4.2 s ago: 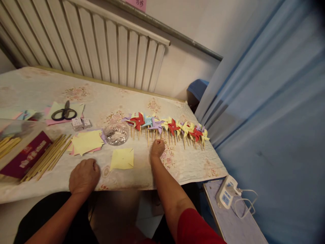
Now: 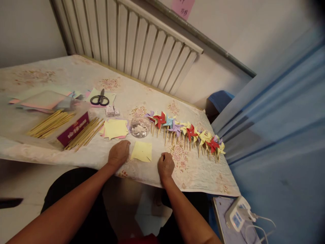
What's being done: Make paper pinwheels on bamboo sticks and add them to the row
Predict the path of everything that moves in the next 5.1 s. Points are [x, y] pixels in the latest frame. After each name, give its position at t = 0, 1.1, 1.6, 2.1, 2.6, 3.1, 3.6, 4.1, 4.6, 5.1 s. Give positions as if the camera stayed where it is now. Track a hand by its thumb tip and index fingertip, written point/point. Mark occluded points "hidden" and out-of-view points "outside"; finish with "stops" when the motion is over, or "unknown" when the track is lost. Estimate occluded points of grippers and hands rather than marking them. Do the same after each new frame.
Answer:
left hand: [128, 144]/[129, 146] [137, 142]/[138, 144] [137, 141]/[138, 145] [137, 144]/[139, 142] stops

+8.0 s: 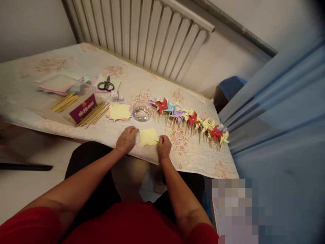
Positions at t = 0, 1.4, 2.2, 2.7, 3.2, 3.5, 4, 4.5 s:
left hand: [134, 135]/[139, 131] [138, 140]/[139, 138] [136, 139]/[139, 136] [137, 139]/[139, 137] [136, 139]/[139, 137] [136, 139]/[139, 137] [137, 139]/[140, 136] [142, 141]/[144, 139]
right hand: [162, 139]/[159, 137] [162, 139]/[159, 139] [166, 142]/[164, 141] [273, 175]/[288, 181] [156, 147]/[154, 144] [149, 148]/[147, 143] [149, 145]/[147, 145] [150, 145]/[148, 145]

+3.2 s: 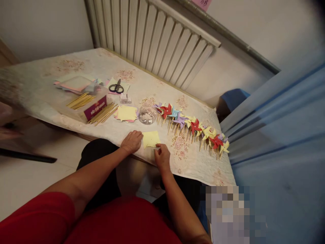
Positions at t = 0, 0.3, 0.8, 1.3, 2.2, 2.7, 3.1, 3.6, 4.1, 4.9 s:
left hand: [140, 140]/[143, 138] [140, 140]/[143, 138] [141, 140]/[143, 138] [145, 143]/[148, 141] [146, 152]/[148, 150] [149, 147]/[147, 149] [150, 143]/[149, 142] stops
right hand: [158, 150]/[156, 146] [151, 150]/[150, 145] [151, 147]/[149, 147] [153, 147]/[150, 147] [155, 153]/[150, 151] [155, 157]/[151, 152] [156, 155]/[152, 151] [156, 155]/[152, 150] [156, 153]/[151, 148] [154, 153]/[151, 146]

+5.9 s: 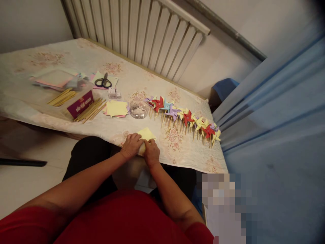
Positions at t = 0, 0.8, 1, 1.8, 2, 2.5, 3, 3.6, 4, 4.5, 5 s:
left hand: [142, 143]/[143, 142] [140, 143]/[143, 143] [140, 144]/[143, 143] [143, 140]/[143, 139] [145, 140]/[145, 138] [145, 142]/[145, 139] [146, 141]/[147, 138] [148, 144]/[149, 141] stops
right hand: [147, 147]/[144, 140] [148, 135]/[149, 136] [146, 138]/[148, 137] [143, 140]/[143, 137] [143, 141]/[144, 138] [147, 144]/[146, 140] [152, 146]/[152, 142] [149, 150]/[147, 151] [149, 147]/[149, 154] [150, 146]/[148, 150] [148, 150]/[148, 149]

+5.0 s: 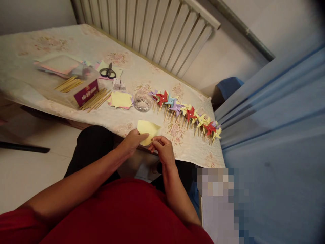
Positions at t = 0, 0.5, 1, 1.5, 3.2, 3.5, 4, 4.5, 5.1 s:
yellow paper square with diagonal cuts: [148, 132] [149, 133] [149, 132] [149, 132] [152, 141] [152, 137] [150, 138] stops
right hand: [152, 141]/[152, 140] [153, 138]/[154, 141] [153, 138]/[154, 141] [152, 138]/[153, 142] [152, 140]/[152, 141] [153, 136]/[153, 135] [150, 137]/[150, 135] [155, 141]/[157, 136] [154, 146]/[149, 146]

